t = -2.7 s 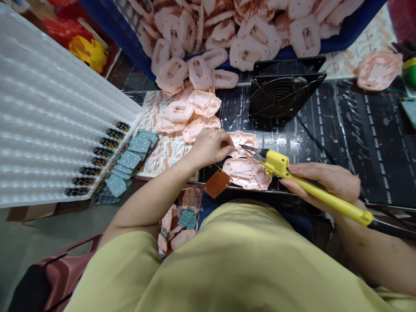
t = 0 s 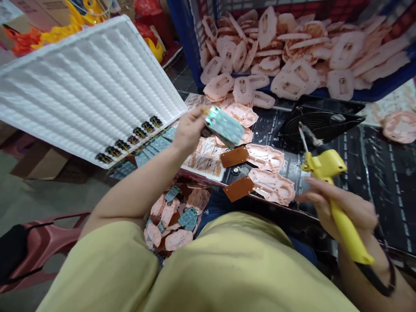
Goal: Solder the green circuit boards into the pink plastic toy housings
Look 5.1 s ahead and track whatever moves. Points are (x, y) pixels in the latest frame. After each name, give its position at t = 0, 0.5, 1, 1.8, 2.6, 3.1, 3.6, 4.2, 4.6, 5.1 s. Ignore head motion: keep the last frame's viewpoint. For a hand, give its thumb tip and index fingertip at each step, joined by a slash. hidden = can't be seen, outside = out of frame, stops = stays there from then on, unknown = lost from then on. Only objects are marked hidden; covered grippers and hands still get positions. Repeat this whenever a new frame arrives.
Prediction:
yellow soldering iron: (332, 186) (305, 174) (296, 183) (361, 191) hidden hidden (346, 186) (317, 175) (308, 155) (337, 179)
pink plastic toy housing: (272, 186) (270, 186) (269, 185) (285, 190) (176, 202) (174, 216) hidden hidden hidden hidden
pink plastic toy housing: (265, 158) (265, 158) (265, 158) (287, 179) (175, 197) (165, 209) hidden hidden hidden hidden
green circuit board with brown back: (239, 189) (239, 189) (239, 189) (238, 197) (137, 237) hidden hidden hidden hidden hidden
green circuit board with brown back: (224, 124) (206, 134) (209, 141) (215, 152) stops
green circuit board with brown back: (226, 132) (207, 141) (213, 142) (221, 145) stops
pink plastic toy housing: (239, 137) (239, 137) (239, 137) (239, 137) (239, 137) (239, 137) (239, 137) (282, 172) (279, 167) (310, 164)
pink plastic toy housing: (242, 114) (242, 114) (242, 114) (242, 114) (242, 114) (242, 114) (241, 115) (285, 149) (284, 146) (283, 158)
pink plastic toy housing: (218, 117) (218, 117) (218, 117) (218, 117) (218, 117) (218, 117) (223, 118) (262, 153) (252, 151) (252, 151)
pink plastic toy housing: hidden hidden hidden hidden hidden hidden hidden hidden (258, 121) (248, 118)
left hand: (211, 110)/(214, 111) (199, 130)/(202, 123) (213, 141)/(210, 116) (269, 196)/(289, 166) (166, 221)/(171, 192) (183, 214)/(179, 203) (232, 134)/(230, 107) (260, 172)/(261, 147) (258, 120)/(251, 121) (274, 174)/(279, 161)
right hand: (307, 193)/(307, 181) (281, 197)/(287, 184) (277, 206)/(280, 194) (312, 202)/(333, 198) unknown

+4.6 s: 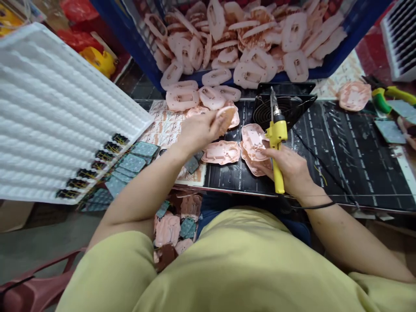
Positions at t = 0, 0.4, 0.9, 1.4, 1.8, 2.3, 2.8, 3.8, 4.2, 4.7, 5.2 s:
yellow soldering iron: (276, 143) (304, 160) (345, 177) (331, 168) (302, 168) (314, 173) (308, 166) (244, 169) (249, 177) (226, 177) (211, 168)
pink plastic toy housing: (256, 159) (280, 151) (301, 164) (297, 164) (267, 173) (257, 173) stops
pink plastic toy housing: (254, 139) (257, 150) (252, 175) (247, 157) (247, 150) (243, 152) (239, 153) stops
pink plastic toy housing: (221, 153) (221, 153) (221, 153) (221, 143) (216, 141) stops
pink plastic toy housing: (226, 119) (212, 120) stops
left hand: (224, 118)/(220, 119) (252, 167)/(255, 154) (240, 194)/(245, 189) (241, 169)/(243, 152) (241, 162)/(240, 147) (246, 182)/(251, 166) (333, 175)/(312, 168) (261, 184)/(254, 169) (265, 189)/(259, 177) (238, 186)/(239, 179) (216, 174)/(222, 171)
right hand: (259, 164)/(262, 154) (285, 173)/(282, 165) (318, 187)/(321, 180) (307, 182)/(312, 170) (282, 186)/(284, 175) (285, 189)/(293, 176) (297, 178)/(377, 159) unknown

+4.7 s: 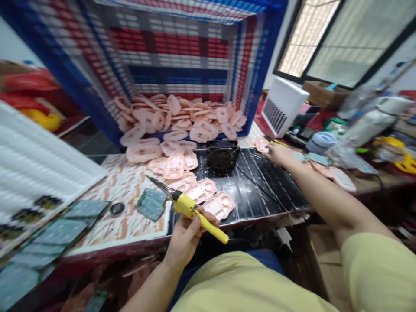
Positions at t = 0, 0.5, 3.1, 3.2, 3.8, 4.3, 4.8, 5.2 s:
yellow soldering iron: (190, 211) (176, 208) (257, 201) (238, 197) (231, 205) (275, 208) (257, 222) (259, 219)
green circuit board with brown back: (150, 208) (150, 208) (151, 210) (141, 209) (164, 230) (184, 248) stops
pink plastic toy housing: (220, 206) (220, 206) (220, 206) (217, 208) (211, 215) stops
pink plastic toy housing: (262, 145) hidden (179, 160) stops
left hand: (201, 215)/(202, 211) (181, 211)/(187, 208) (140, 196)/(140, 197) (136, 180)/(133, 186) (199, 214)/(201, 216) (203, 214)/(204, 217) stops

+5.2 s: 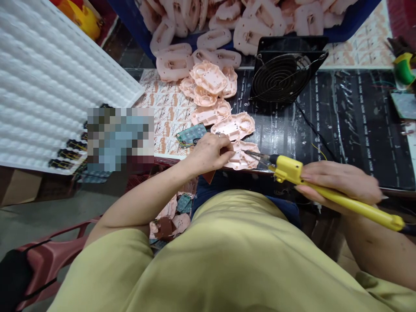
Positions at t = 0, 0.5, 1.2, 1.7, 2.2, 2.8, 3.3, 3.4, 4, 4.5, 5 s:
yellow soldering iron: (309, 180) (315, 181) (302, 191) (315, 185) (292, 165) (273, 141) (225, 120) (213, 119) (243, 107) (252, 114) (254, 118)
green circuit board with brown back: (209, 177) (207, 178) (215, 177) (215, 178) (214, 174) (213, 170) stops
green circuit board with brown back: (191, 134) (191, 134) (191, 134) (191, 134) (191, 134) (196, 136) (186, 147) (190, 149) (194, 148) (195, 145) (194, 143)
pink plastic toy housing: (241, 155) (241, 155) (241, 155) (241, 155) (242, 155) (239, 152) (232, 158) stops
pink plastic toy housing: (234, 127) (234, 127) (234, 127) (234, 127) (234, 127) (234, 127) (226, 130) (227, 129) (237, 128) (235, 132) (235, 134)
left hand: (231, 152)/(230, 155) (231, 152)/(230, 154) (231, 160)/(228, 162) (234, 160)/(229, 162) (241, 170)/(237, 159) (188, 146)/(187, 147) (190, 121)/(190, 127) (195, 124)/(196, 129) (182, 139)/(183, 139) (200, 123)/(200, 125) (203, 114)/(199, 118)
right hand: (298, 185)/(304, 184) (302, 182)/(323, 162) (286, 195)/(294, 194) (299, 190)/(312, 183) (275, 171)/(267, 167) (258, 152)/(255, 151) (213, 144)/(208, 132) (204, 144)/(199, 132) (239, 125)/(233, 118) (244, 134)/(240, 124) (244, 136)/(240, 125)

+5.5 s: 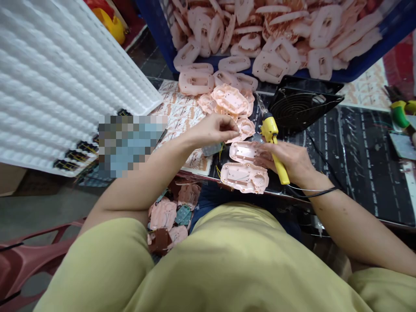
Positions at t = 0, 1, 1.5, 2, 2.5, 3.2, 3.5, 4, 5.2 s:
yellow soldering iron: (273, 143) (314, 181) (329, 182) (323, 189) (313, 189) (327, 185) (313, 184) (276, 168) (293, 196)
green circuit board with brown back: (212, 149) hidden hidden hidden hidden hidden (224, 147) (226, 151) hidden
pink plastic toy housing: (244, 178) (244, 178) (244, 178) (244, 178) (244, 178) (244, 178) (244, 178) (244, 176) (165, 222)
pink plastic toy housing: (248, 153) (253, 153) (253, 153) (253, 153) (253, 153) (253, 153) (253, 153) (253, 153) (160, 204)
left hand: (238, 136)/(236, 137) (248, 148)/(247, 151) (247, 148)/(247, 151) (249, 152)/(248, 153) (252, 153)/(245, 155) (251, 152)/(247, 154) (224, 144)/(224, 135) (215, 177)/(227, 153) (142, 216)/(143, 212)
right hand: (260, 159)/(259, 148) (300, 185)/(310, 181) (312, 185)/(325, 180) (306, 191)/(317, 186) (298, 194)/(309, 192) (308, 188)/(336, 171) (291, 192)/(291, 184) (262, 176)/(260, 171) (268, 184)/(280, 171)

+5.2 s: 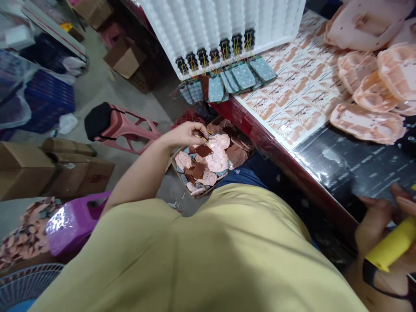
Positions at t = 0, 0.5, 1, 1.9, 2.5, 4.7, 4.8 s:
yellow soldering iron: (396, 243) outside outside outside outside outside (409, 198)
pink plastic toy housing: (367, 123) (367, 123) (367, 123) (367, 123) (367, 123) (348, 110) (349, 109)
pink plastic toy housing: (400, 71) (400, 71) (400, 71) outside (351, 158) (338, 143) (339, 143)
pink plastic toy housing: (376, 94) (376, 94) (376, 94) outside (349, 190) (354, 193) (354, 180)
left hand: (207, 141)/(206, 139) (223, 142)/(219, 133) (258, 157)/(254, 160) outside (319, 166)/(352, 168) (330, 148)/(353, 141) (329, 144)/(353, 137)

